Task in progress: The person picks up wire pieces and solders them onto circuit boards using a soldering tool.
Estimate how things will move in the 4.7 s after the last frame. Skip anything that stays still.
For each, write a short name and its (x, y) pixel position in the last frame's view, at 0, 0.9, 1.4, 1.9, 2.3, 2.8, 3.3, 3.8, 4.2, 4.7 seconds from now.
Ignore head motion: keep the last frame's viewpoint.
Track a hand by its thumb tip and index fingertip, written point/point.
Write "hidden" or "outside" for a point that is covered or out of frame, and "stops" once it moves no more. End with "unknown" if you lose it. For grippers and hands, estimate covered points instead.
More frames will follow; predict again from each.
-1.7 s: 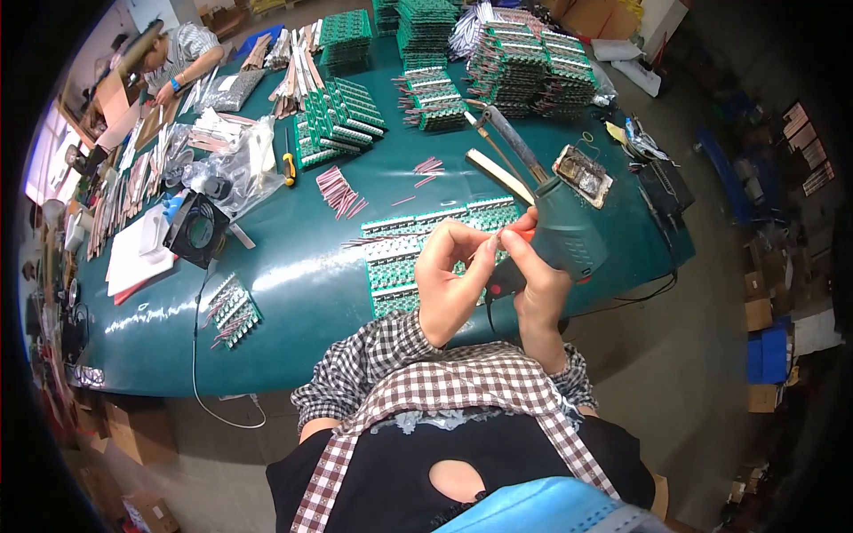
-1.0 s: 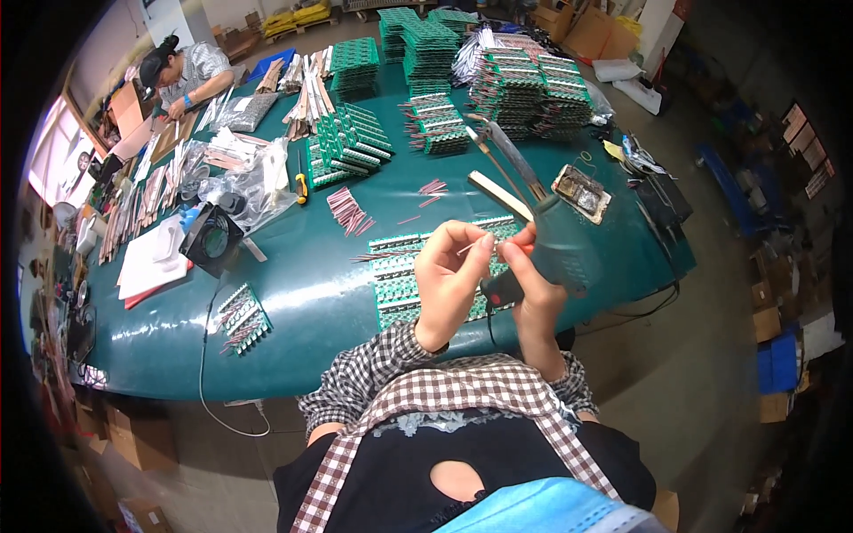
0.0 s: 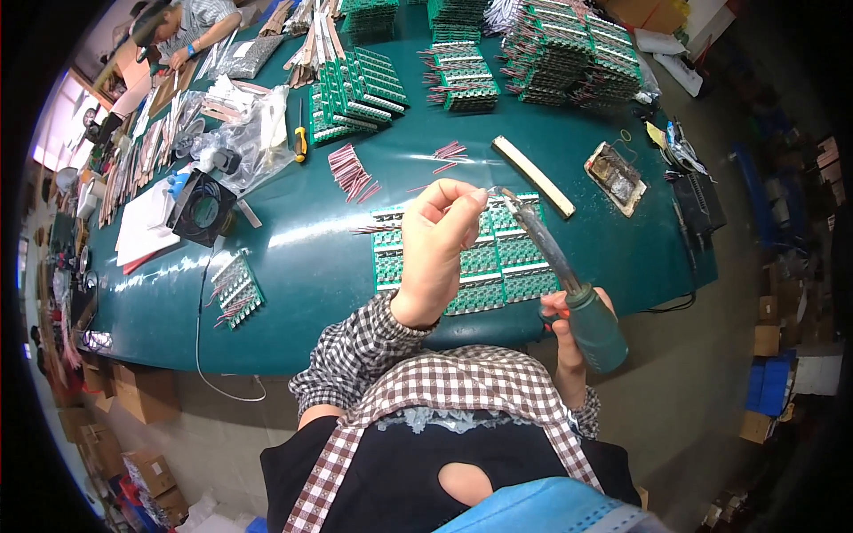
green soldering gun: (584, 304) (588, 199) (585, 212) (562, 200) (557, 200) (559, 203) (559, 203) (558, 205) (668, 254) (665, 269)
short red and white wire piece: (484, 195) (500, 243) (503, 231) (513, 242) (509, 235) (497, 244) (493, 244) (491, 239) (478, 236) (476, 240)
left hand: (479, 194)/(475, 202) (512, 246)/(504, 243) (507, 238)/(506, 237) (510, 249)/(507, 246) (499, 244)/(500, 235) (502, 247)/(500, 238) (504, 239)/(498, 237) (499, 237)/(493, 234) (484, 238)/(478, 236) (478, 244)/(474, 241)
right hand: (552, 320)/(562, 300) (539, 246)/(562, 210) (545, 244)/(563, 221) (524, 240)/(542, 211) (520, 240)/(538, 212) (520, 241)/(538, 216) (516, 236)/(537, 217) (513, 238)/(534, 223) (655, 269)/(650, 256) (656, 282)/(649, 274)

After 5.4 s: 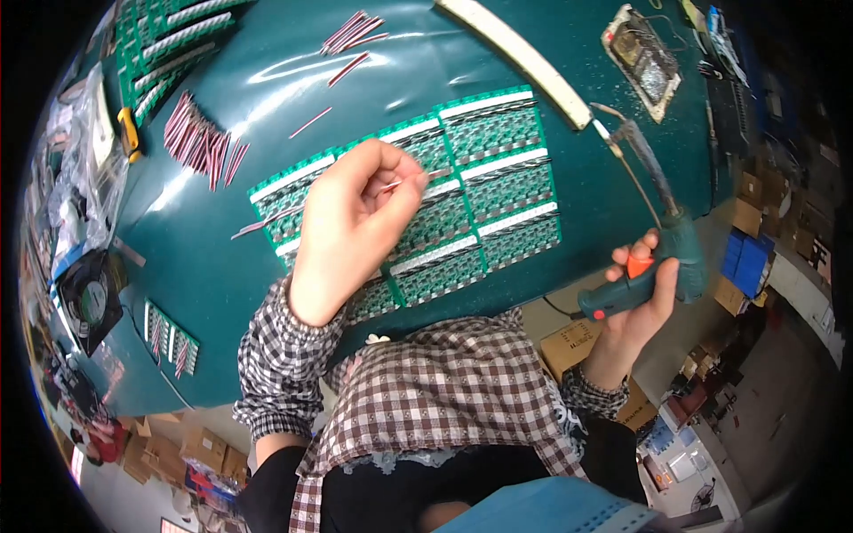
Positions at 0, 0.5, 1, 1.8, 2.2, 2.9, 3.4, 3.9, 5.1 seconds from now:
green soldering gun: (677, 240) (658, 239) (603, 243) (576, 247) (570, 251) stops
short red and white wire piece: (411, 180) (405, 177) (407, 169) (418, 163) (419, 162) (422, 161) (423, 161) hidden (423, 164)
left hand: (416, 184)/(411, 181) (409, 177)/(403, 175) (413, 169)/(407, 164) (418, 168)/(407, 167) unknown
right hand: (671, 259)/(651, 233) (645, 269)/(635, 229) (583, 283)/(580, 240) (552, 284)/(552, 256) (531, 294)/(562, 250) (523, 298)/(548, 265) stops

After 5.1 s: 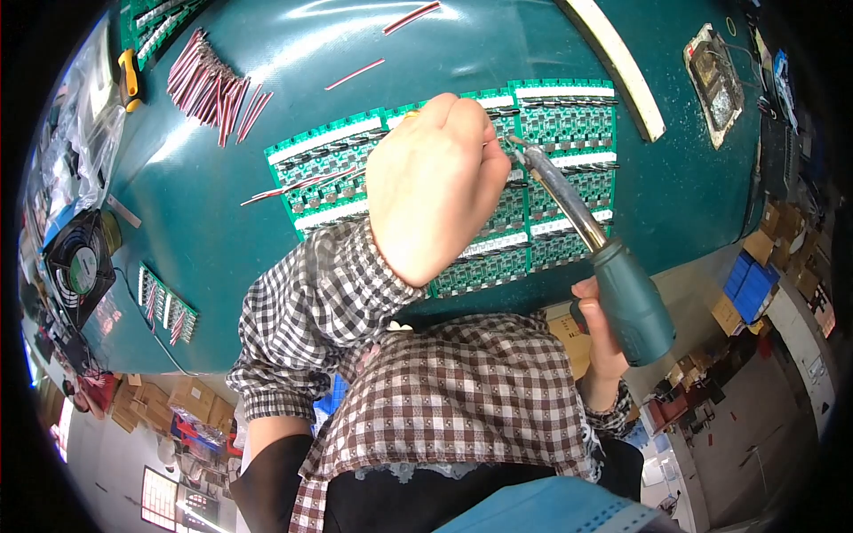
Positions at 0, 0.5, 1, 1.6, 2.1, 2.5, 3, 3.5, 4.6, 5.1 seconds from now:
green soldering gun: (616, 268) (613, 269) (612, 268) (620, 268) (794, 378) (778, 252) (723, 274) (703, 277) (635, 263) (632, 263)
short red and white wire piece: (492, 141) (491, 141) (492, 142) (492, 141) (469, 146) (470, 145) (475, 142) (491, 141) stops
right hand: (567, 302)/(598, 276) (565, 301)/(591, 281) (564, 304)/(591, 282) (572, 304)/(600, 277) (765, 369)/(774, 340) (761, 257)/(759, 242) (716, 292)/(696, 268) (690, 303)/(669, 274) (584, 304)/(630, 259) (579, 303)/(620, 263)

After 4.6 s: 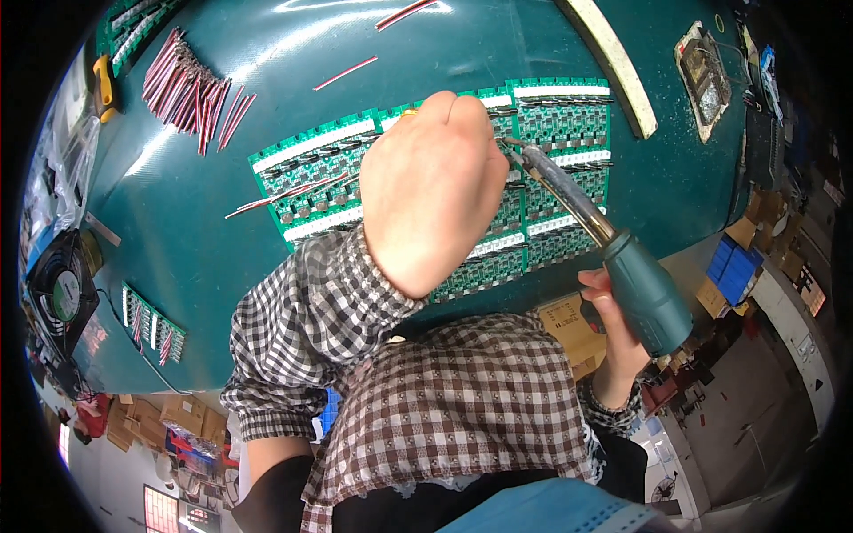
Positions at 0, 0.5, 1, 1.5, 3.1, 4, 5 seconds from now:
green soldering gun: (629, 259) (627, 259) (640, 267) (633, 265) (647, 277) (749, 245) (621, 270)
short red and white wire piece: (494, 140) (494, 140) (491, 139) (479, 143) (543, 168) (459, 147) (494, 146)
left hand: (477, 147)/(472, 142) (478, 147)/(472, 142) (478, 147)/(471, 139) (476, 150)/(471, 144) (536, 172)/(546, 169) (452, 162)/(456, 135) (472, 147)/(476, 138)
right hand: (580, 301)/(625, 255) (577, 300)/(615, 259) (605, 299)/(618, 265) (605, 301)/(607, 267) (636, 313)/(610, 277) (730, 244)/(729, 231) (593, 304)/(595, 269)

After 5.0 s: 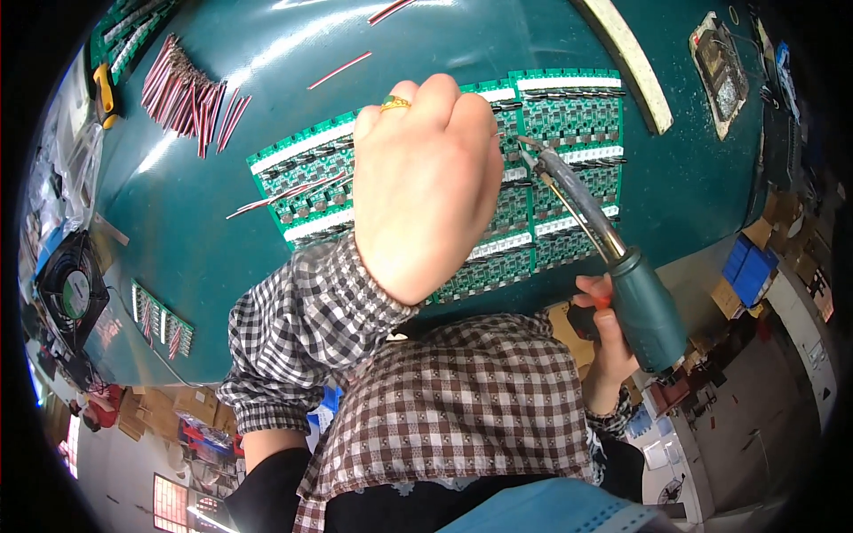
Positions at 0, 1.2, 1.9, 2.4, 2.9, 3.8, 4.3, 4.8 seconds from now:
right hand: (602, 310)/(606, 271) (571, 313)/(614, 266) (568, 316)/(617, 266) (575, 314)/(612, 272) (617, 309)/(608, 273) (598, 307)/(603, 268) (605, 302)/(606, 267) (590, 304)/(600, 268)

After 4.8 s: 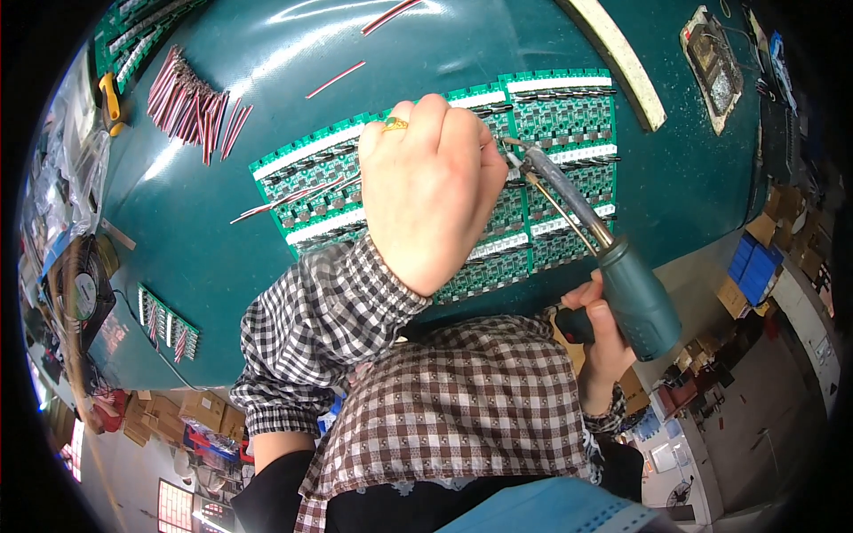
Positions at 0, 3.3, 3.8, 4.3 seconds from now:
right hand: (589, 303)/(599, 267) (614, 293)/(604, 266) (605, 294)/(600, 266) (607, 301)/(605, 268)

